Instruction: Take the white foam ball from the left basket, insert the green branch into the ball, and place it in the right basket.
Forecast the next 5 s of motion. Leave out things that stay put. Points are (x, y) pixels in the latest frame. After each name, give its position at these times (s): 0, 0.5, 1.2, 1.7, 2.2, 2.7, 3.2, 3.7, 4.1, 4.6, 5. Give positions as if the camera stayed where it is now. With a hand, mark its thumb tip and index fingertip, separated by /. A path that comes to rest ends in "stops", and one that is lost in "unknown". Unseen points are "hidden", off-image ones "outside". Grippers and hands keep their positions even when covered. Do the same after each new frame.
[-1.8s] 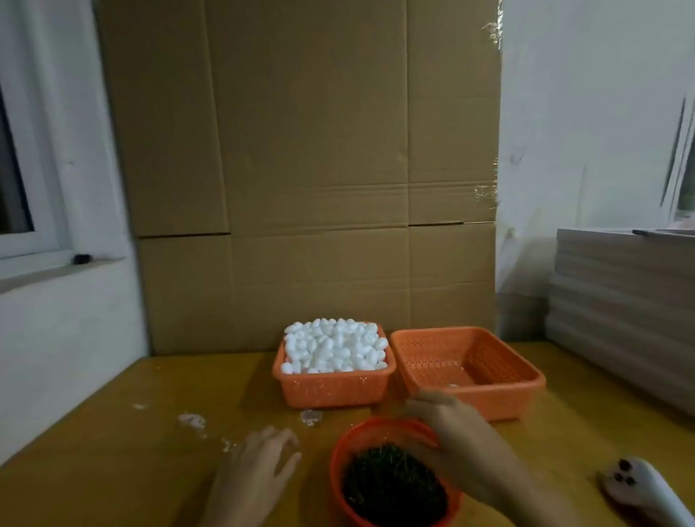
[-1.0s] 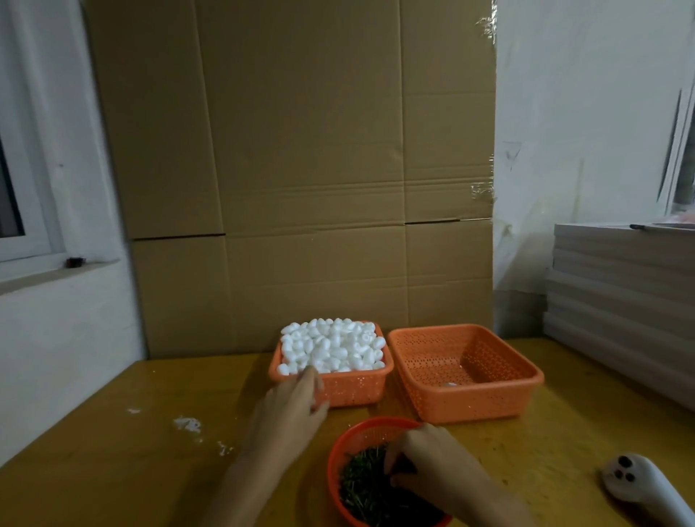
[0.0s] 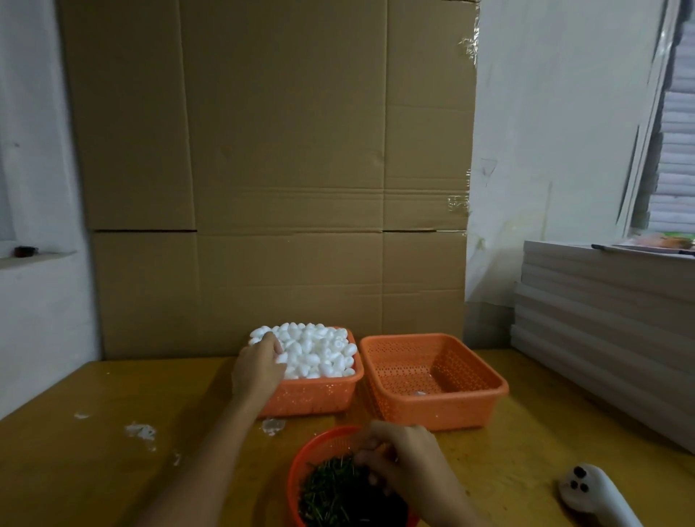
white foam ball: hidden (297, 384) (313, 396) (321, 406) (325, 410) (328, 415) (328, 414) (327, 405) (319, 394) stops
left hand: (279, 360)/(278, 353) (303, 390)/(294, 377) (316, 403)/(310, 383) (327, 411)/(325, 393) (331, 420)/(326, 388) (335, 421)/(328, 393) (334, 422)/(332, 393) (334, 405)/(332, 396) (326, 395)/(318, 380) (320, 399)/(317, 379) (320, 404)/(319, 383)
right hand: (358, 456)/(353, 446) (346, 409)/(340, 388) (349, 442)/(340, 433) (349, 439)/(341, 429) (351, 440)/(342, 429) (353, 438)/(344, 428) (354, 442)/(346, 435) stops

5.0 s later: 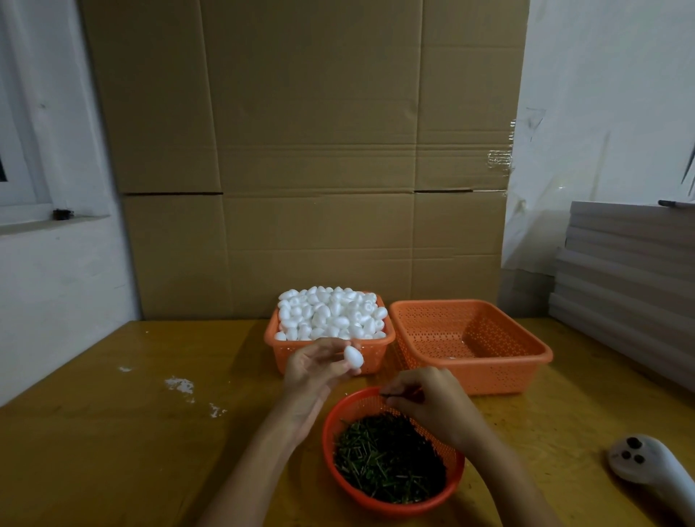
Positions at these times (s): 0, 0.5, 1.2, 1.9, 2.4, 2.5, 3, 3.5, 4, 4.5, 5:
white foam ball: (353, 356) (352, 356) (353, 356) (360, 363) (364, 370) (363, 369) (358, 357) (357, 354) (355, 356) (359, 360) (361, 362)
short green branch: (389, 394) (388, 395) (388, 395) (389, 395) (388, 396) (388, 395) (388, 395) (388, 395) (386, 392) (382, 366) (379, 367)
left hand: (355, 363)/(353, 343) (351, 359)/(351, 340) (359, 364)/(355, 342) (369, 373)/(361, 342) (371, 383)/(358, 328) (371, 382)/(357, 329) (366, 362)/(358, 341) (359, 354)/(357, 336) (351, 350)/(355, 341) (362, 361)/(356, 349) (371, 369)/(362, 350)
right hand: (388, 402)/(380, 394) (388, 402)/(380, 393) (388, 402)/(380, 395) (388, 402)/(380, 395) (388, 403)/(379, 396) (387, 403)/(380, 396) (388, 403)/(381, 396) (387, 403)/(380, 396) (384, 399)/(380, 392) (391, 373)/(378, 356) (389, 374)/(383, 363)

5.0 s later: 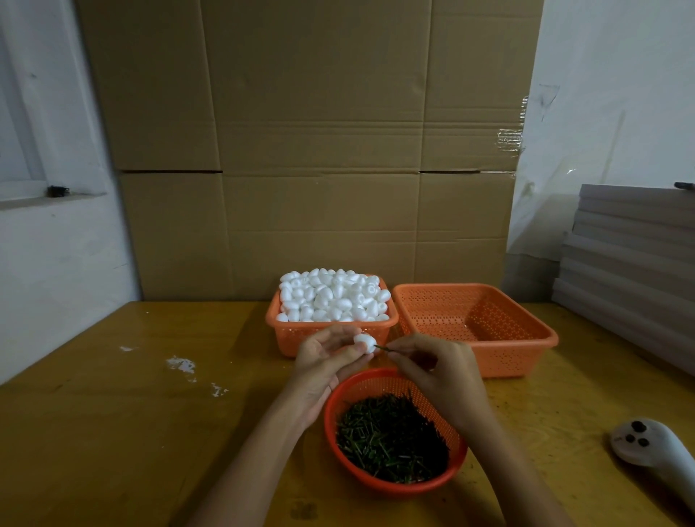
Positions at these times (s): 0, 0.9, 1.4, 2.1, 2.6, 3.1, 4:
white foam ball: (365, 343) (368, 349) (370, 350) (371, 350) (375, 347) stops
short green branch: (382, 349) (384, 355) (385, 357) (385, 357) (381, 360) stops
right hand: (392, 356)/(387, 345) (388, 362)/(385, 352) (386, 362)/(383, 355) (384, 362)/(383, 356) (378, 366)/(381, 367) stops

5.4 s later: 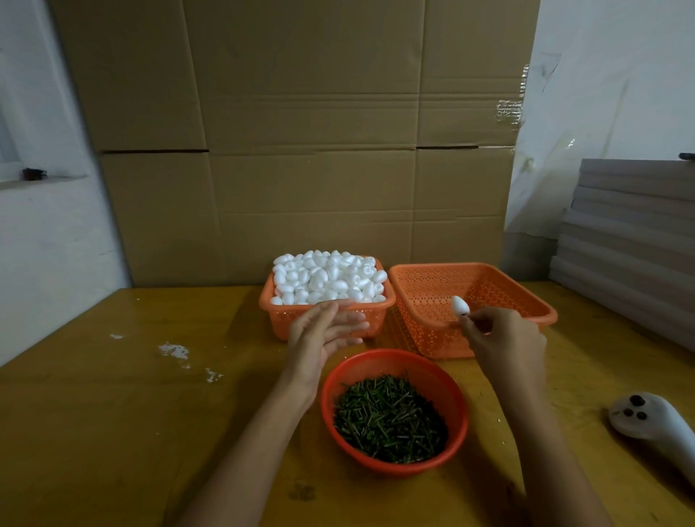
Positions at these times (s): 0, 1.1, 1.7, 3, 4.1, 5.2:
white foam ball: (459, 306) (419, 312) hidden hidden hidden hidden
left hand: (334, 301)/(350, 302) (325, 296)/(345, 300) (327, 313)/(321, 300) (327, 318)/(307, 305) (319, 320)/(305, 303) (345, 329)/(348, 319)
right hand: (463, 315)/(466, 318) (472, 293)/(472, 301) (423, 311)/(425, 319) (422, 309)/(424, 318) (420, 310)/(421, 320) (376, 415)/(373, 400)

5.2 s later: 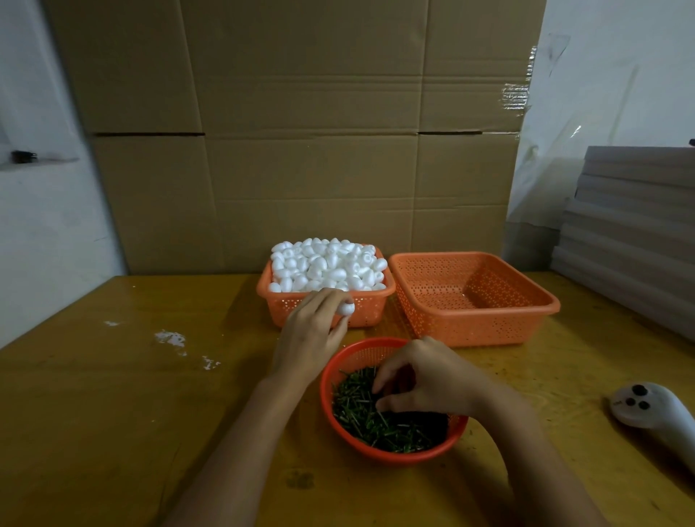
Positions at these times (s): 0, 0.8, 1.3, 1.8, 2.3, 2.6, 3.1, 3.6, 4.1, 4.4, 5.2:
white foam ball: (345, 308) (345, 307) (346, 307) (349, 309) (356, 310) (358, 311) (358, 313) (361, 314) (364, 318) stops
left hand: (344, 317)/(347, 306) (346, 316)/(351, 299) (347, 316)/(350, 301) (359, 317)/(359, 299) (365, 323)/(359, 295) (369, 320)/(362, 298) (365, 322)/(363, 296) (366, 327)/(360, 307) (367, 332)/(363, 312) (370, 332)/(361, 302) (371, 334)/(365, 288)
right hand: (376, 403)/(372, 388) (383, 358)/(378, 340) (378, 391)/(371, 374) (385, 394)/(373, 382) stops

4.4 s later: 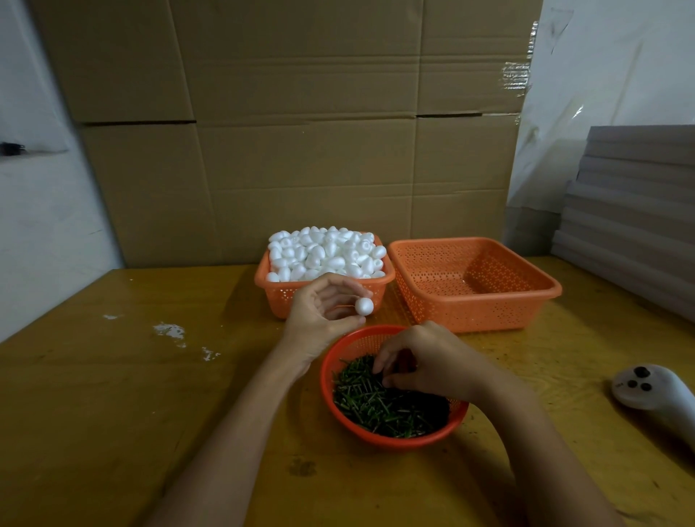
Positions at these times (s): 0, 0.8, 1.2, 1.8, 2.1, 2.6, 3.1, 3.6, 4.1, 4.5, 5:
short green branch: hidden hidden hidden hidden hidden hidden hidden hidden hidden (380, 354) (378, 337)
left hand: (370, 319)/(360, 289) (371, 321)/(364, 276) (372, 320)/(366, 277) (371, 319)/(368, 291) (372, 315)/(367, 290) (373, 314)/(366, 277) (373, 310)/(371, 288) (374, 308)/(371, 287) (370, 298)/(369, 282) (367, 296)/(364, 291) (363, 295)/(358, 292)
right hand: (387, 380)/(374, 371) (386, 382)/(374, 372) (387, 381)/(374, 372) (388, 381)/(373, 371) (388, 381)/(374, 373) (389, 381)/(374, 371) (388, 381)/(374, 372) (384, 381)/(373, 372) (391, 386)/(373, 373) (378, 361)/(367, 345) (377, 343)/(375, 337)

